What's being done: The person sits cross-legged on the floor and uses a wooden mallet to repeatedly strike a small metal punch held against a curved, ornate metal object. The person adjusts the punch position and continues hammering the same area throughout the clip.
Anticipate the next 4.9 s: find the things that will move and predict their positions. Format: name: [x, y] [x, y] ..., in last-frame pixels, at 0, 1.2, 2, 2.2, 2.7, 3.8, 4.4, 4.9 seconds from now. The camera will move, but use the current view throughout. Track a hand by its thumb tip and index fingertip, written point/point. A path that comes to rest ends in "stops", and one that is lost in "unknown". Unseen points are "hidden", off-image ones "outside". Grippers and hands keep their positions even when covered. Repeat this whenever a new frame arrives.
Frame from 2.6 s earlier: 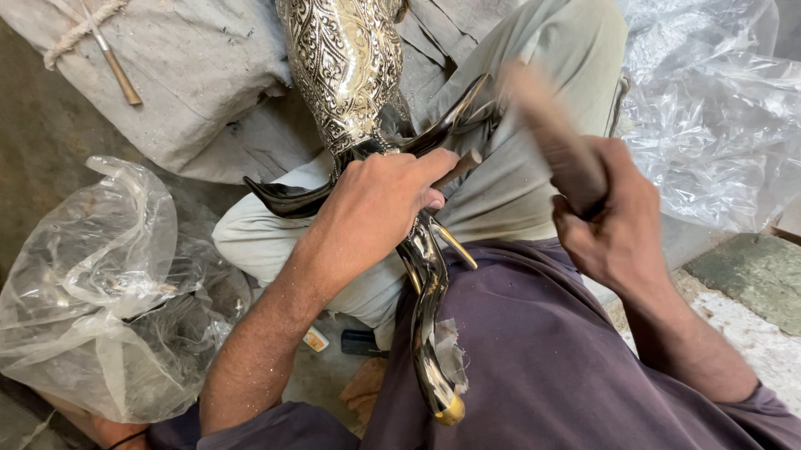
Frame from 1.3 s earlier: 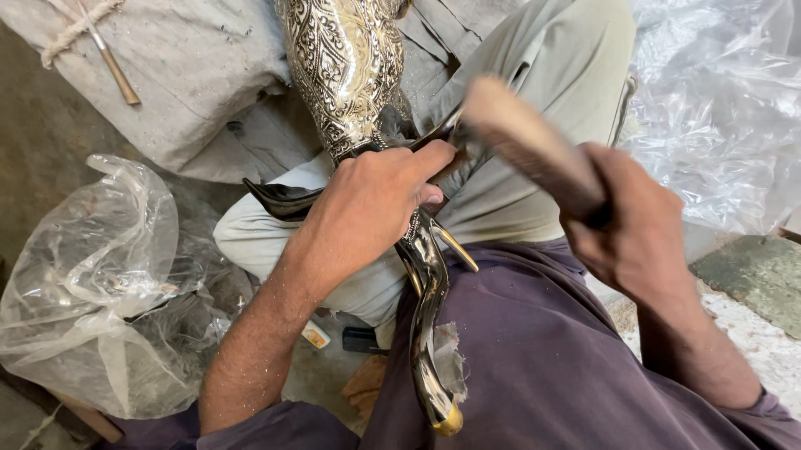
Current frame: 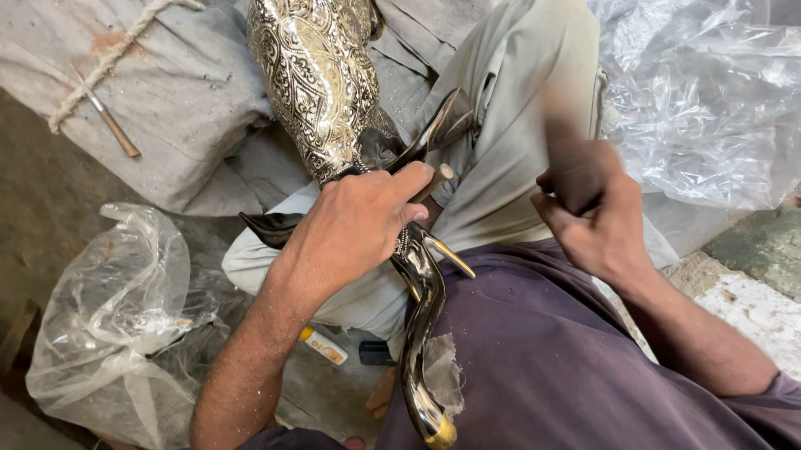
wooden mallet stick: [569, 153] [530, 139] [477, 177] [511, 160] [505, 146] [516, 175] [485, 106] [500, 85]
small metal punch: [432, 183] [288, 233] hidden hidden hidden [440, 175] [349, 217] [372, 188]
left hand: [426, 206]/[417, 180] [318, 229]/[293, 211] [378, 223]/[352, 224] [378, 229]/[358, 226] [383, 226]/[364, 217] [421, 179]/[423, 172] [379, 207]/[343, 205] [391, 194]/[369, 177]
right hand: [544, 201]/[560, 159] [541, 189]/[547, 149] [503, 135]/[472, 107] [451, 177]/[427, 153] [516, 106]/[490, 102] [543, 210]/[538, 175] [524, 101]/[499, 60] [544, 55]/[520, 51]

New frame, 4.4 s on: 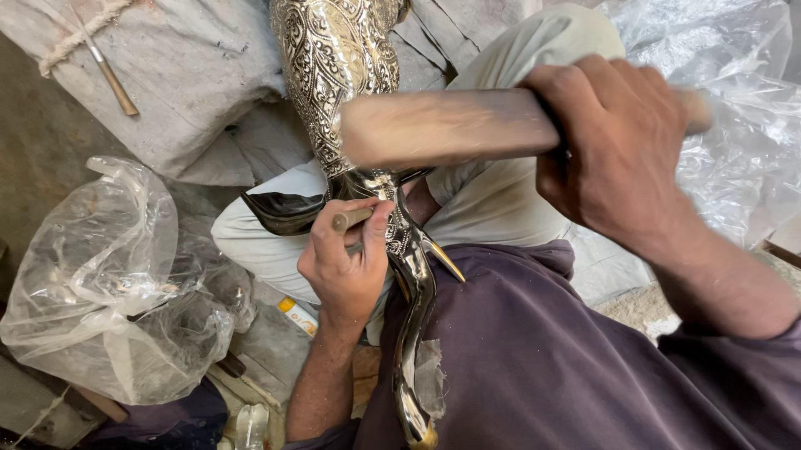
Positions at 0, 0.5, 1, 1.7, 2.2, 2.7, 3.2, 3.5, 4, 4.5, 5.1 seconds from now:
wooden mallet stick: [513, 124] [533, 105] [558, 111] [573, 130] [563, 128] [571, 168] [575, 171] [621, 154] [571, 163] [624, 165] [594, 178]
small metal punch: [355, 216] [384, 191] [415, 164] [419, 169] [443, 165] [444, 172] [454, 165] [461, 176] [463, 173] stops
left hand: [386, 209]/[350, 204] [402, 200]/[381, 180] [422, 195]/[410, 147] [429, 195]/[424, 142] [440, 196]/[435, 155] [443, 196]/[445, 148] [448, 200]/[452, 153] [451, 207]/[458, 164] stops
right hand: [553, 125]/[538, 81] [585, 83]/[561, 74] [587, 142]/[581, 95] [591, 179]/[602, 128] [606, 166]/[608, 115] [600, 190]/[589, 152] [605, 201]/[598, 156] [598, 194]/[623, 149] [593, 215]/[583, 166] [587, 211]/[611, 174] [583, 227]/[592, 189]

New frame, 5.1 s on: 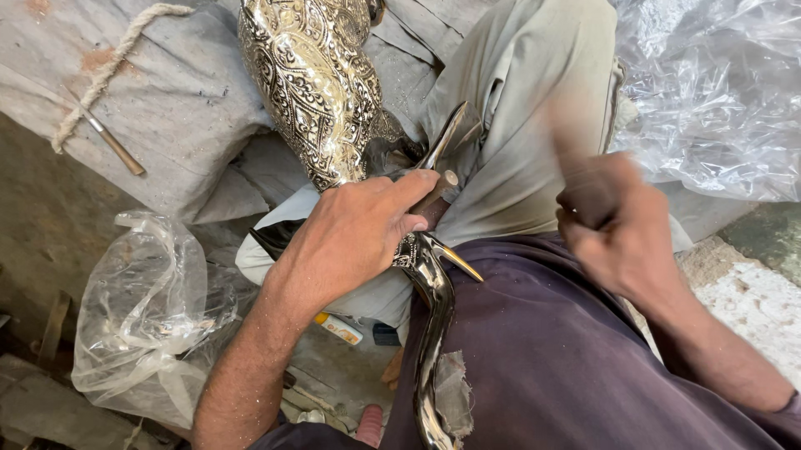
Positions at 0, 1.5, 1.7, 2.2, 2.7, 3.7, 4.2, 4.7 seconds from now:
wooden mallet stick: [579, 162] [538, 201] [512, 236] [529, 159] [513, 150] [526, 135] [548, 164] [552, 157]
small metal punch: [436, 191] [361, 272] [367, 265] [383, 248] [407, 221] [407, 209] [403, 206] [398, 204]
left hand: [425, 224]/[429, 180] [389, 249]/[355, 251] [377, 257]/[369, 247] [407, 247]/[385, 240] [417, 237]/[405, 212] [415, 233]/[403, 201] [412, 224]/[399, 189] [411, 222]/[397, 195]
right hand: [575, 216]/[579, 173] [562, 178]/[538, 149] [532, 187]/[507, 170] [572, 201]/[579, 143] [580, 191]/[573, 138] [567, 183]/[565, 142] [581, 183]/[563, 141] [587, 171]/[573, 132]

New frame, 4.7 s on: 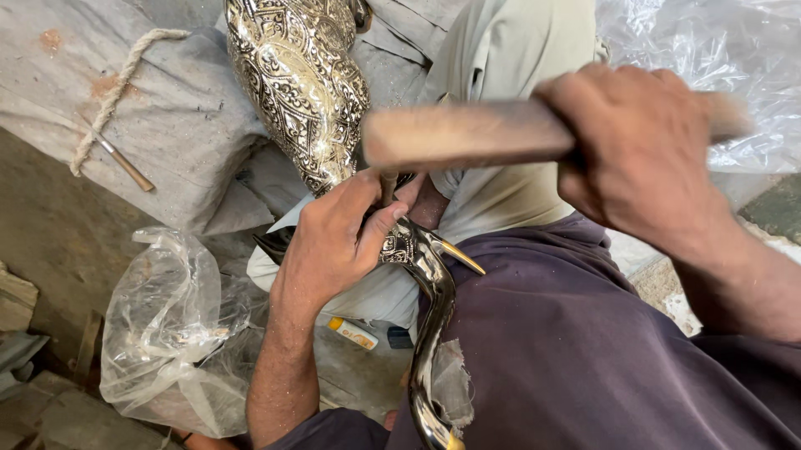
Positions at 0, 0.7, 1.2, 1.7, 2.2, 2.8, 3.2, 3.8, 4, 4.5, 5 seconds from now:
wooden mallet stick: [538, 130] [551, 125] [445, 204] [527, 185] [454, 229] [458, 241] [445, 215] [550, 136] [541, 165] [515, 242] [460, 340]
small metal punch: [388, 189] [368, 235] [368, 249] hidden hidden hidden hidden [432, 210] [413, 242] [362, 306] [365, 291]
left hand: [401, 206]/[387, 180] [394, 234]/[374, 228] [387, 242]/[362, 230] [400, 247]/[377, 238] [391, 244]/[369, 234] [391, 260]/[369, 265] [393, 256]/[373, 258] [423, 236]/[414, 221] [409, 262]/[397, 246] [386, 264]/[359, 288] [391, 252]/[370, 266]
right hand: [575, 141]/[555, 102] [578, 133]/[560, 93] [533, 210]/[508, 172] [545, 165]/[513, 160] [547, 218]/[522, 192] [542, 221]/[503, 199] [537, 175]/[526, 181] [565, 212]/[568, 177] [572, 216]/[575, 181] [510, 210]/[504, 213] [428, 338]/[427, 346]

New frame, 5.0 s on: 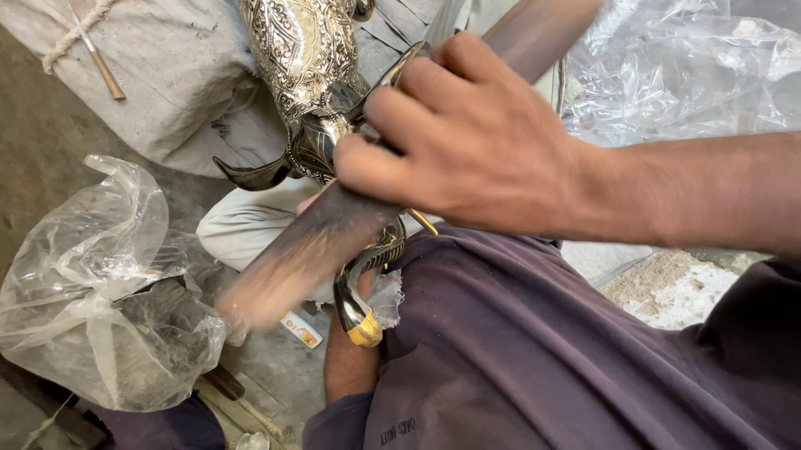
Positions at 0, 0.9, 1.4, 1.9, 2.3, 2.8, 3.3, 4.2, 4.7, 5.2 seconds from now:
wooden mallet stick: [407, 160] [390, 71] [511, 122] [535, 143] [497, 137] [547, 71] [489, 89] [500, 60] [514, 101] [518, 120]
small metal punch: [326, 210] [339, 175] [388, 151] [425, 155] [366, 137] [379, 140] [379, 135] [363, 130] [372, 135] [373, 137]
left hand: [359, 188]/[336, 191] [364, 178]/[347, 170] [394, 162]/[387, 125] [404, 174]/[414, 150] [384, 153]/[366, 114] [389, 158]/[380, 128] [387, 154]/[377, 120] [382, 146]/[371, 116] stops
right hand: [377, 163]/[375, 147] [504, 103]/[477, 60] [543, 142]/[526, 106] [525, 203]/[532, 168] [517, 202]/[532, 152] [518, 151]/[546, 66] [539, 127]/[527, 65] [537, 122]/[530, 56] [547, 109]/[517, 66] [551, 123]/[511, 77]

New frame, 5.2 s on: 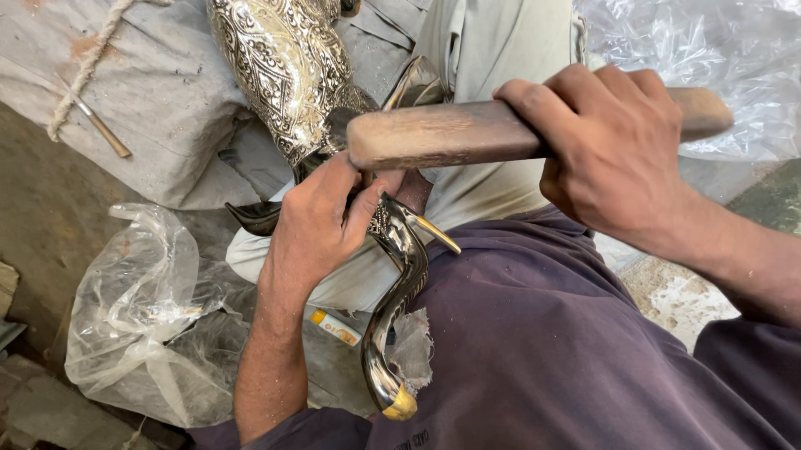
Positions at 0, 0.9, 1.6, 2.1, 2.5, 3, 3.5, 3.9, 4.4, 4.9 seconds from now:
wooden mallet stick: [526, 129] [477, 148] [513, 161] [452, 169] [506, 156] [518, 159] [425, 201] [510, 177] [518, 123] [533, 107]
small metal punch: [365, 177] [347, 249] hidden hidden hidden hidden hidden hidden [391, 185] [399, 166]
left hand: [378, 185]/[363, 154] [368, 224]/[342, 228] [360, 223]/[350, 217] [367, 220]/[353, 224] [365, 222]/[347, 218] [360, 225]/[346, 212] [363, 231]/[361, 215] [387, 233]/[361, 221] [398, 207]/[387, 168] [403, 192]/[398, 154]
right hand: [566, 125]/[512, 83] [521, 123]/[487, 97] [466, 144]/[475, 140] [495, 147]/[461, 122] [483, 130]/[463, 135] [487, 144]/[464, 137] [525, 190]/[475, 150] [478, 156]/[487, 139] [570, 175]/[568, 116] [553, 172]/[550, 122]

